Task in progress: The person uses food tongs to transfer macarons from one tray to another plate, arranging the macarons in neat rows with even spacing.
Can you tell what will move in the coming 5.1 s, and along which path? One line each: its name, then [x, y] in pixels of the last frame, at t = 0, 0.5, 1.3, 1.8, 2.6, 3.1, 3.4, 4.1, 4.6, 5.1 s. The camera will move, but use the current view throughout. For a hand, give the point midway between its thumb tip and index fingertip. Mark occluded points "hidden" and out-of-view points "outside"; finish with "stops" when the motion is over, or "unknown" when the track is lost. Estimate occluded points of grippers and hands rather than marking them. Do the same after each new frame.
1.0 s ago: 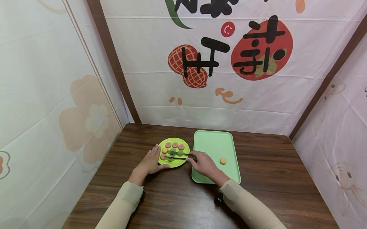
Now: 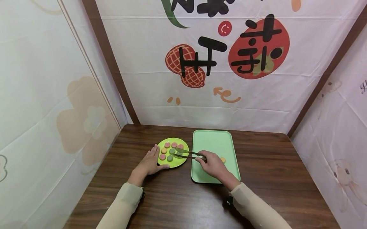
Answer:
green food tongs: [190, 155] [199, 154] [216, 153] [226, 154] [232, 159] [234, 162] [235, 162] [234, 161] [231, 161] [226, 159]
yellow macaron: [223, 160] [223, 160] [223, 160] [223, 160] [223, 160] [223, 160] [223, 160] [222, 160] [220, 158] [214, 155]
right hand: [188, 157] [197, 157] [216, 157] [226, 159] [232, 164] [234, 167] [234, 167] [234, 167] [231, 166] [225, 163]

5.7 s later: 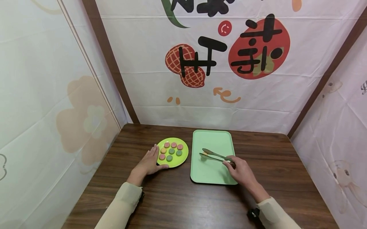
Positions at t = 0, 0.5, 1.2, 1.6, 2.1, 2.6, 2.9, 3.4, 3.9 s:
green food tongs: [217, 157] [211, 156] [200, 155] [196, 156] [192, 158] stops
yellow macaron: [205, 154] [199, 153] [188, 153] [184, 154] [180, 157] [178, 158] stops
right hand: [216, 161] [210, 160] [199, 159] [195, 159] [191, 160] [188, 161] stops

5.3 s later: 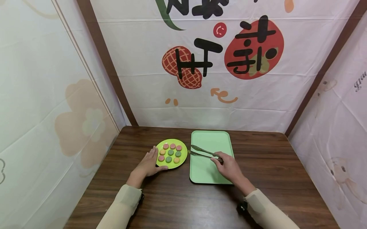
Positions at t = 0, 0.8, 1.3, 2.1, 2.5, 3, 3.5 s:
green food tongs: [205, 154] [218, 150] [229, 151] [246, 150] [249, 151] [249, 152] hidden
right hand: [204, 158] [217, 155] [228, 157] [244, 155] stops

